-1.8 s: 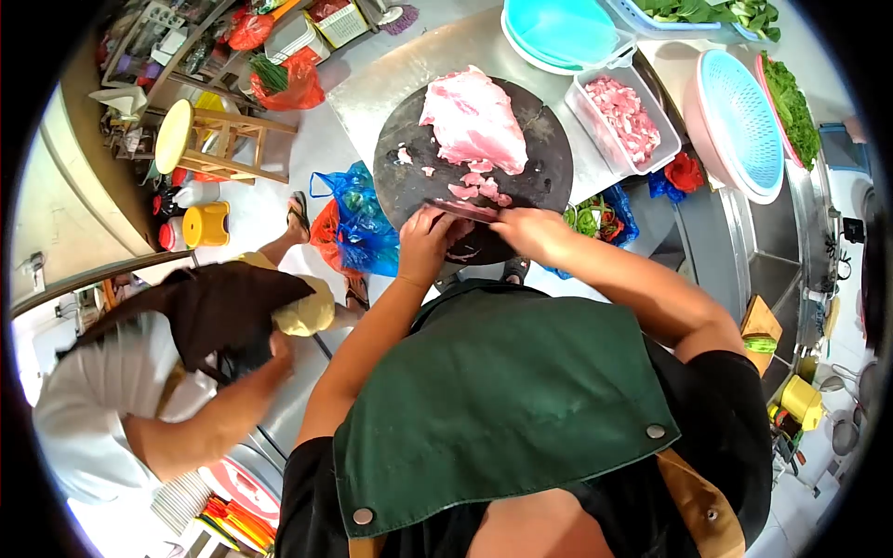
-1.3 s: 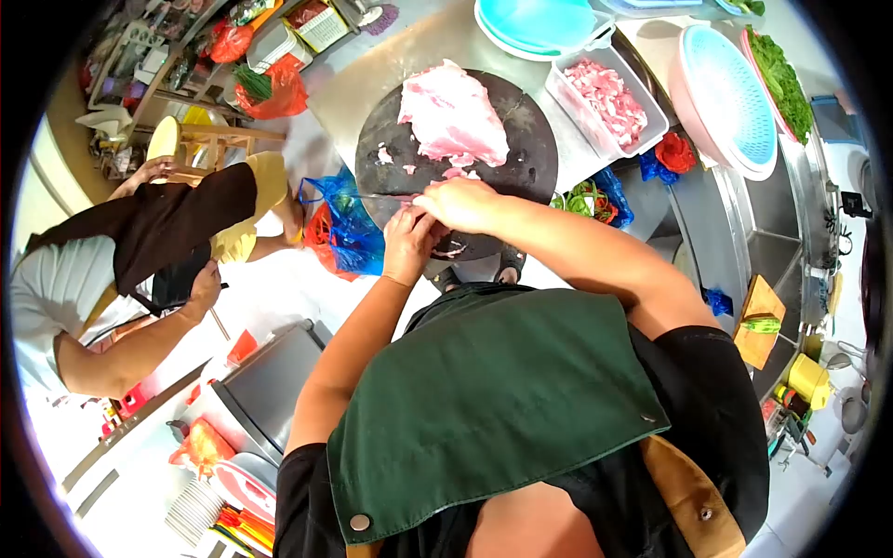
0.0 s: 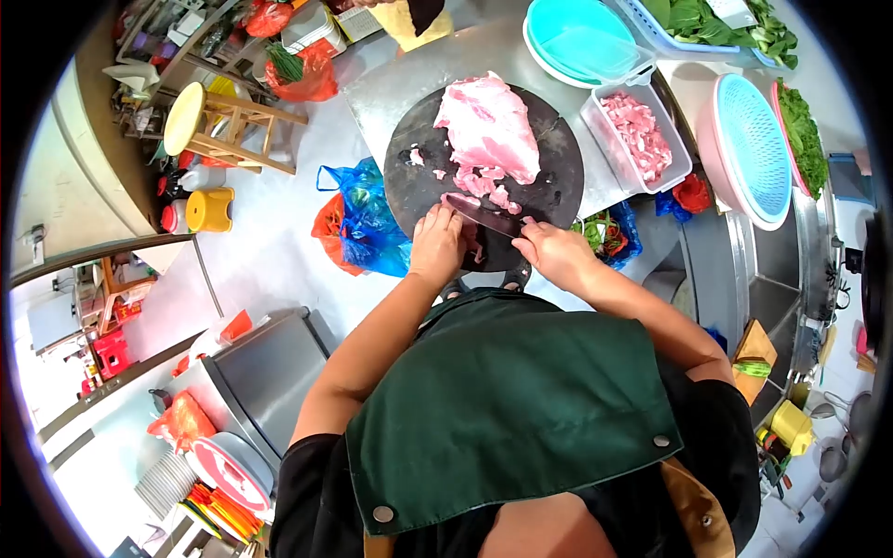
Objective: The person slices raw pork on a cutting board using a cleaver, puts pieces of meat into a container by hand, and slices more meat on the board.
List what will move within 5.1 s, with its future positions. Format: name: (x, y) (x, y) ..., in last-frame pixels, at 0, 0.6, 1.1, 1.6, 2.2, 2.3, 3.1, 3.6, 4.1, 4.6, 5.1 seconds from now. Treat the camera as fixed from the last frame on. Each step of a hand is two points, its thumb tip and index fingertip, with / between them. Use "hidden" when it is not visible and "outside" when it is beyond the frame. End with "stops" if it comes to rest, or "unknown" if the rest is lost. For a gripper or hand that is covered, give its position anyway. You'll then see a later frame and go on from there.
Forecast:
steel cleaver with black handle: (488, 216) (494, 217) (496, 218) (499, 217) (482, 217) (461, 207) (484, 217) (473, 216) (466, 216) (456, 216) (445, 213)
small strip of raw pork: (467, 226) (461, 221) (459, 224) (459, 222) (461, 224) (462, 222) (435, 223) (451, 229) stops
left hand: (458, 236)/(461, 212) (460, 231)/(461, 209) (454, 229)/(457, 212) (456, 231)/(459, 214) (455, 226)/(453, 208) (455, 226)/(453, 207) (450, 226)/(450, 215) (450, 227)/(450, 216) (445, 232)/(446, 217) (439, 232)/(439, 220) (436, 231)/(434, 219)
right hand: (518, 243)/(531, 236) (522, 241)/(531, 238) (525, 245)/(535, 244) (523, 242)/(529, 241) (501, 237)/(509, 231) (480, 225)/(486, 222) (500, 241)/(503, 241) (493, 239)/(500, 237) (490, 234)/(501, 238) (478, 234)/(490, 232) (467, 226)/(480, 228)

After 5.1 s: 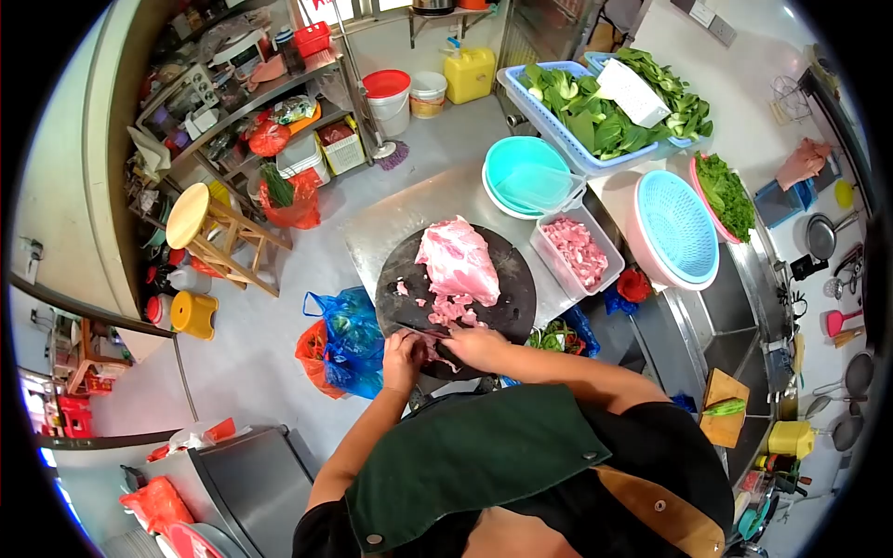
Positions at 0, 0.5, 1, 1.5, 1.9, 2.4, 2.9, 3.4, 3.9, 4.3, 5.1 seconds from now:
steel cleaver with black handle: (427, 332) (407, 330) (403, 328) (399, 326) (422, 336) (463, 294) (471, 307) (490, 281) (545, 333) (506, 340) (625, 297)
bunch of pork slices: (452, 310) (452, 310) (452, 310) (452, 310) (452, 310) (452, 310) (452, 310) (452, 310) (468, 327) (475, 324) (573, 244)
left hand: (420, 347)/(419, 337) (418, 347)/(415, 338) (418, 347)/(417, 339) (418, 349)/(418, 341) (420, 349)/(406, 342) (409, 324)/(408, 311) (423, 281)/(445, 275) (435, 296)/(437, 285) (470, 316)/(455, 295) (490, 330)/(471, 297) (592, 243)/(589, 230)
right hand: (446, 341)/(456, 343) (426, 343)/(435, 341) (421, 335)/(432, 340) (418, 337)/(425, 339) (442, 346)/(449, 348) (485, 294)/(477, 313) (497, 299)/(487, 329) (514, 281)/(500, 311) (567, 339)/(557, 368) (526, 345)/(515, 372) (641, 314)/(618, 330)

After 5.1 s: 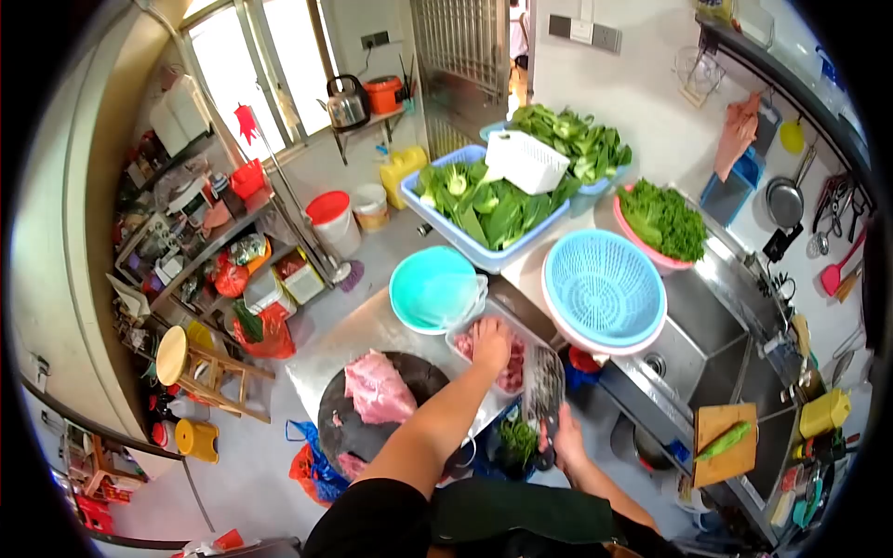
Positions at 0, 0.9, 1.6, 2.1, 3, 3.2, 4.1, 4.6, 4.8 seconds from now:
steel cleaver with black handle: (544, 391) (535, 381) (410, 406) (403, 410) (401, 432) (401, 445) (386, 451) (367, 449) (373, 450)
small strip of raw pork: (350, 465) (350, 465) (367, 462) (359, 461) (376, 456) (377, 461) (372, 462) hidden hidden
left hand: (510, 338)/(504, 326) (503, 355)/(502, 343) (379, 475)/(370, 456) (371, 456)/(363, 459) (387, 449)/(382, 446) (381, 463)/(363, 452) (382, 472)/(379, 461) stops
right hand: (566, 403)/(543, 425) (567, 394)/(544, 422) (446, 412)/(447, 433) (435, 418)/(438, 437) (436, 450)/(435, 445) (420, 457)/(424, 455) (401, 457)/(405, 454) (389, 459)/(397, 458) (428, 450)/(439, 448)

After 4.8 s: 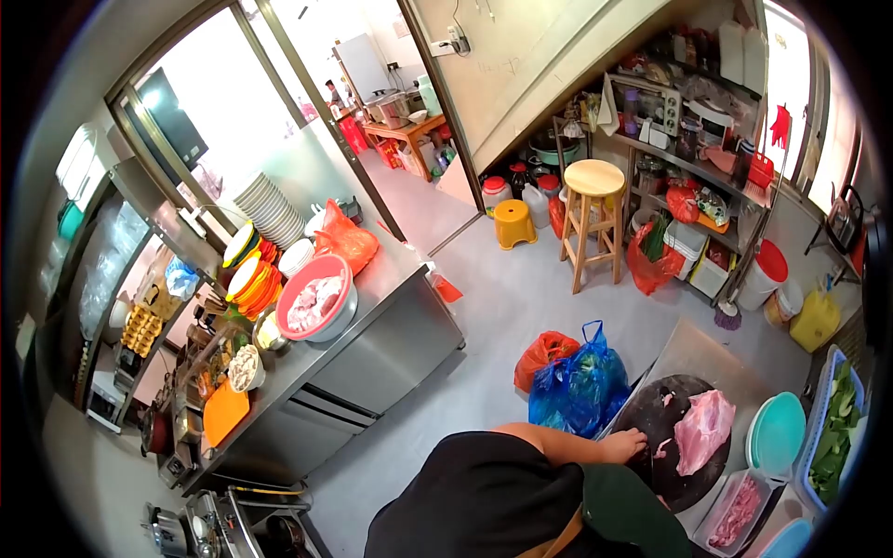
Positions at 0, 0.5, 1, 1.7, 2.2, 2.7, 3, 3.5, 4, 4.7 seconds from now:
steel cleaver with black handle: (652, 445) (650, 458) (650, 461) (648, 430) (647, 426) (646, 433) (651, 467) (645, 428) (645, 417) (659, 435)
right hand: (649, 488)/(648, 494) (651, 478)/(651, 482) (656, 474)/(652, 483) (651, 457)/(649, 464) (650, 451)/(649, 459) (652, 457)/(648, 460) (657, 490)/(651, 497) (646, 454)/(645, 461) (643, 443)/(643, 447) (663, 453)/(657, 456)

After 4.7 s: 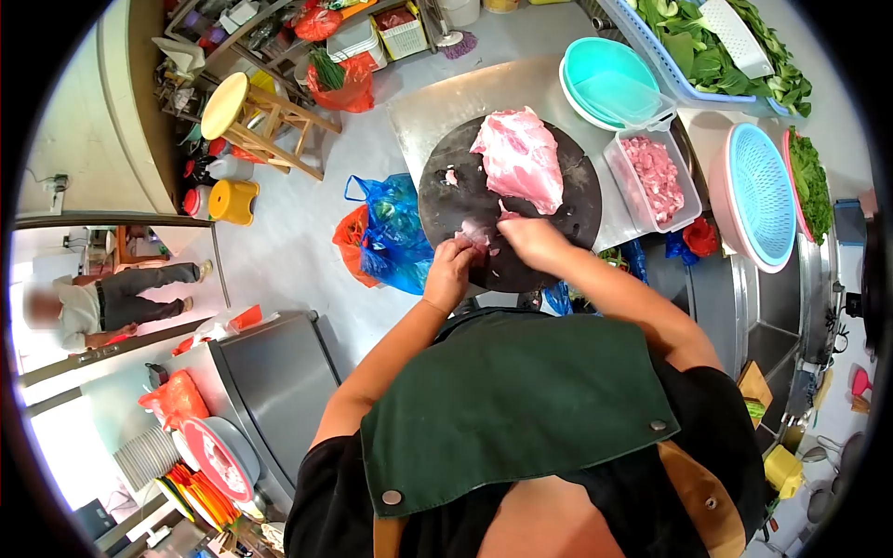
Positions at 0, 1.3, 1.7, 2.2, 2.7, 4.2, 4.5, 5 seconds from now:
steel cleaver with black handle: (481, 219) (499, 247) (502, 250) (439, 238) (463, 244) (495, 207) (487, 254) (497, 241)
small strip of raw pork: (473, 240) (474, 246) (471, 247) (464, 245) (470, 252) (469, 263) (468, 265) (463, 253)
right hand: (504, 230)/(506, 233) (523, 254)/(533, 260) (526, 267)/(535, 269) (471, 252)/(479, 252) (486, 258)/(496, 260) (513, 225)/(516, 237) (503, 254)/(511, 264) (521, 249)/(528, 255)

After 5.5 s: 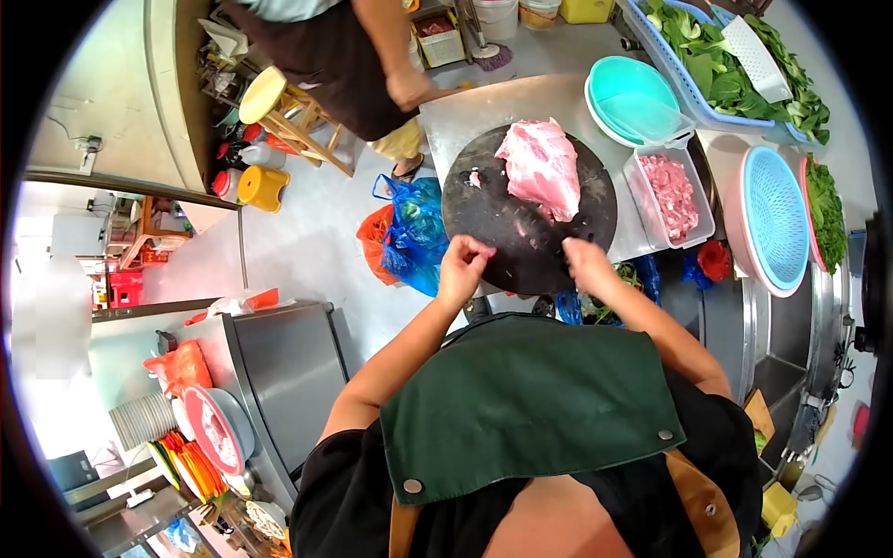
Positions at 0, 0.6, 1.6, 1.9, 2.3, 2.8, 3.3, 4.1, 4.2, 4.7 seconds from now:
steel cleaver with black handle: (548, 227) (538, 251) (547, 224) (590, 276) (540, 254) (677, 255) (733, 304) (669, 249) (650, 242) (556, 215)
large chunk of raw pork: (541, 167) (541, 167) (541, 167) (541, 167) (541, 167) (541, 167) (541, 167) (546, 165) (550, 166) (534, 186)
small strip of raw pork: (481, 251) (502, 244) hidden hidden hidden hidden hidden hidden hidden hidden
bunch of pork slices: (539, 217) (539, 217) (539, 217) (539, 217) (534, 225) (674, 174) (682, 206) hidden hidden hidden
left hand: (489, 254)/(480, 249) (498, 247)/(505, 247) (520, 194)/(537, 196) (503, 184)/(504, 179) (541, 224)/(532, 201) (676, 171)/(676, 153) (689, 227)/(691, 214) (546, 171)/(536, 175) (549, 172)/(537, 169) (514, 211)/(496, 199)
right hand: (564, 244)/(562, 261) (562, 257)/(564, 274) (575, 232)/(559, 260) (612, 290)/(590, 304) (551, 263)/(534, 277) (681, 293)/(655, 300) (733, 341)/(706, 342) (684, 289)/(667, 297) (668, 281)/(653, 282) (585, 247)/(590, 248)

